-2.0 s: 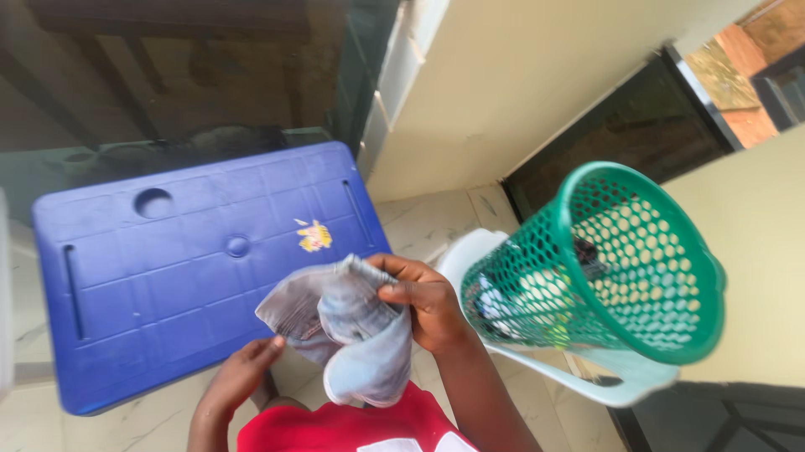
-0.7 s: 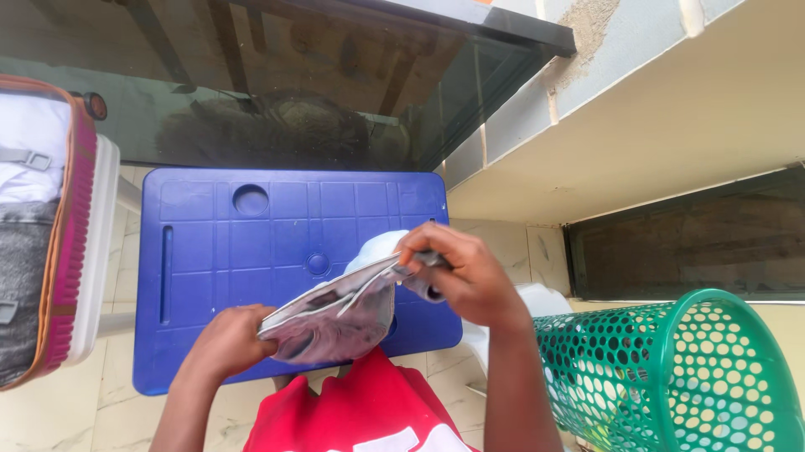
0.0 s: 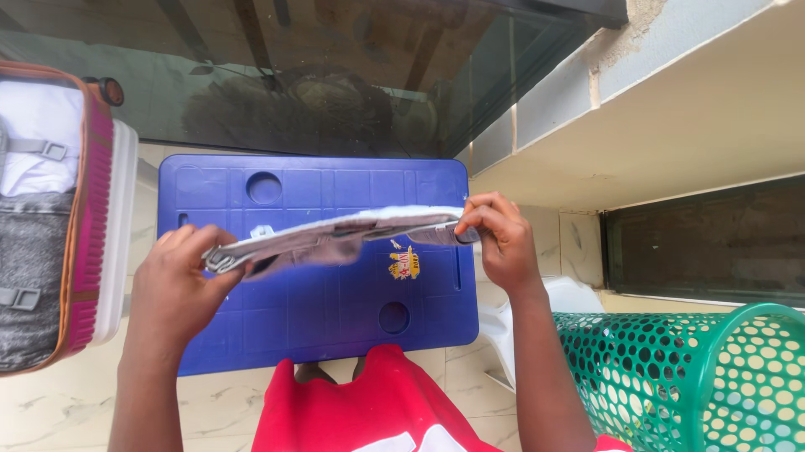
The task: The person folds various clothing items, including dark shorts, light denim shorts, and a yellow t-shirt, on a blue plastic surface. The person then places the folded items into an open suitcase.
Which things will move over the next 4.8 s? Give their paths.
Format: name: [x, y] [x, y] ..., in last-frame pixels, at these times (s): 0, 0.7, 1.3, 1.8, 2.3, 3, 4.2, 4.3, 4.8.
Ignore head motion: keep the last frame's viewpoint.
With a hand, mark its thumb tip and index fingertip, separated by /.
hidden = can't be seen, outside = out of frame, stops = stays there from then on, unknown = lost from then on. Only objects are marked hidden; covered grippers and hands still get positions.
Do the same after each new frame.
light blue denim shorts: [340, 236] [332, 248] [330, 239] [324, 235] [266, 226] [271, 255] [262, 258] stops
left hand: [245, 272]/[231, 253] [294, 253]/[288, 235] [303, 167]/[305, 175] [372, 236]/[362, 230] [298, 280]/[282, 263] [279, 295]/[245, 308] [229, 243]/[212, 244] [232, 239]/[216, 237] [308, 228]/[301, 215]
right hand: [479, 226]/[465, 229] [422, 261]/[431, 247] [369, 173]/[370, 174] [409, 246]/[426, 237] [263, 237]/[274, 203] [296, 200]/[303, 180] [287, 263]/[277, 225] [288, 257]/[278, 229] [332, 265]/[344, 249]

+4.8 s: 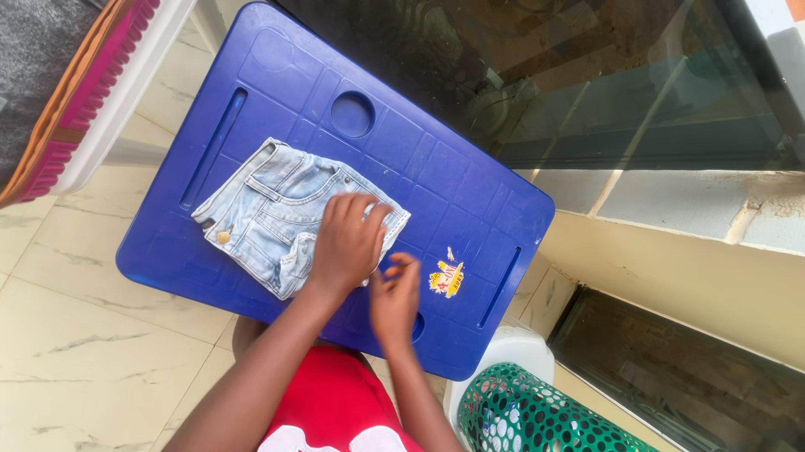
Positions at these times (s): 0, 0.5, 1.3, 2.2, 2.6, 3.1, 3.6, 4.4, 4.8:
light blue denim shorts: [296, 216] [293, 217] [301, 227] [289, 239] [284, 244] [302, 259] [277, 277] outside outside
left hand: [382, 227]/[385, 208] [349, 305]/[341, 270] [287, 295]/[310, 278] [236, 236]/[226, 244] [228, 231]/[215, 240] [275, 269]/[239, 268] [259, 277]/[279, 299] outside outside
right hand: [372, 272]/[393, 257] [368, 235]/[378, 214] [370, 271]/[333, 263] [327, 212]/[338, 209] [325, 209]/[344, 206] [247, 313]/[272, 262] [256, 337]/[257, 297] outside outside

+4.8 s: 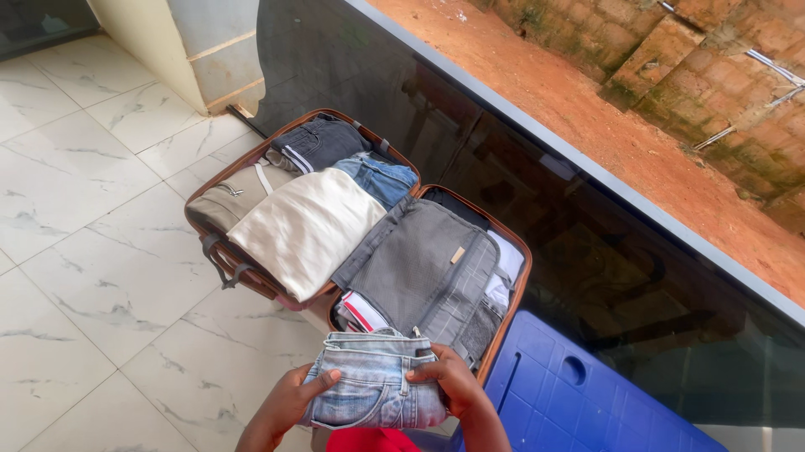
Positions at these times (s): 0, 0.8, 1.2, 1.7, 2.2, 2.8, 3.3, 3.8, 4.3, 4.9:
light blue denim shorts: [375, 382] [359, 234] [394, 123] [393, 125] [336, 98] [232, 179] [212, 153] [214, 148] [234, 152] [337, 205]
left hand: [336, 368]/[340, 376] [329, 228]/[320, 228] [374, 111]/[368, 113] [379, 111]/[367, 109] [314, 124]/[303, 123] [222, 208]/[205, 232] [214, 197]/[200, 217] [209, 188]/[189, 196] [207, 204]/[214, 209] [313, 214]/[325, 229]
right hand: [412, 374]/[404, 353] [389, 246]/[396, 230] [421, 135]/[436, 128] [417, 138]/[431, 141] [364, 94]/[375, 83] [250, 161]/[249, 151] [222, 142]/[235, 129] [211, 142]/[234, 136] [248, 146]/[298, 162] [380, 205]/[385, 215]

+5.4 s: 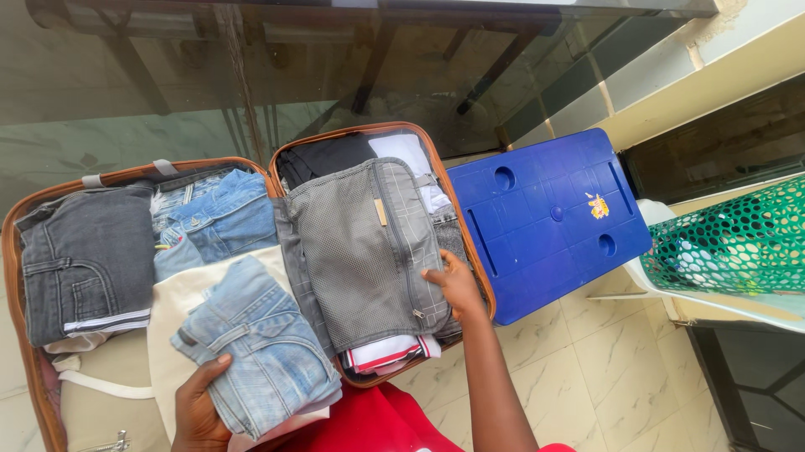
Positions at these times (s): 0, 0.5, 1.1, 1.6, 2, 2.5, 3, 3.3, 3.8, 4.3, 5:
light blue denim shorts: [258, 348] [69, 438] [362, 325] [401, 275] [415, 267] [399, 302] [437, 303] [460, 292] hidden hidden hidden
grey suitcase divider flap: [365, 254] [231, 304] [221, 293] [221, 293] [221, 293] [221, 293] [221, 293] hidden hidden hidden hidden
left hand: [225, 362]/[247, 342] outside/[97, 431] [339, 323]/[347, 307] [384, 284]/[385, 273] [411, 259]/[388, 231] [414, 267]/[411, 260] [430, 269]/[432, 254] [546, 318]/[551, 306] [699, 379]/[703, 366] [764, 358]/[769, 354] outside
right hand: [420, 270]/[424, 251] [176, 412]/[158, 370] [383, 321]/[388, 282] [401, 303]/[426, 266] [391, 305]/[419, 271] [397, 316]/[412, 289] [433, 361]/[445, 324] [537, 348]/[546, 315] [690, 395]/[700, 373] [771, 368]/[782, 356] outside

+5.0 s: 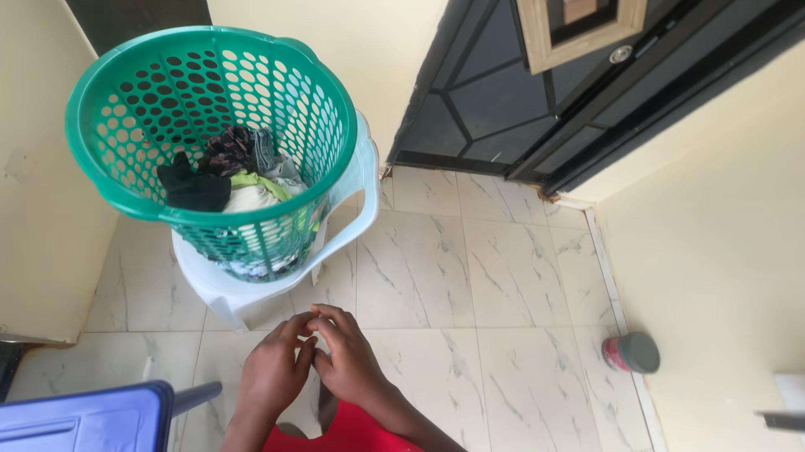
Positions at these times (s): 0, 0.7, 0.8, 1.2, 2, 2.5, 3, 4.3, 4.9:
lime green t-shirt: [262, 186] [262, 186] [262, 186] [292, 196] [305, 196] [288, 189] [296, 190] [129, 240] [129, 336]
left hand: [314, 345]/[314, 320] [228, 151]/[224, 138] [245, 150]/[242, 139] [286, 202]/[277, 193] [281, 180]/[264, 164] [276, 197]/[269, 180] [284, 195]/[269, 185] [64, 272]/[32, 245] outside
right hand: [324, 357]/[312, 334] [258, 146]/[244, 129] [271, 144]/[265, 128] [311, 207]/[316, 208] [291, 151]/[288, 151] [291, 192]/[302, 186] [304, 189]/[308, 188] [145, 297]/[170, 274] outside

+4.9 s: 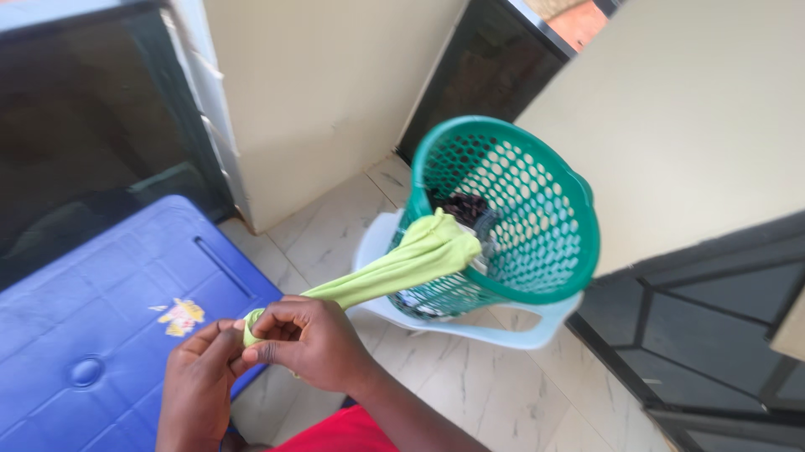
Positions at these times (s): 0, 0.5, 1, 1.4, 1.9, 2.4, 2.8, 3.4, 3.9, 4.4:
lime green t-shirt: [390, 270] outside outside [82, 396] [73, 403] [56, 403] [73, 398] [72, 396] outside [20, 413]
left hand: [234, 327]/[251, 328] outside outside outside outside/[4, 442] outside/[65, 427] outside outside/[80, 437] outside/[48, 431] outside
right hand: [248, 355]/[257, 346] outside/[13, 441] outside [82, 391]/[90, 352] [84, 366]/[83, 344] [70, 402]/[62, 381] [39, 411]/[19, 372] [59, 361]/[35, 371] outside/[5, 413] [80, 285]/[67, 291]

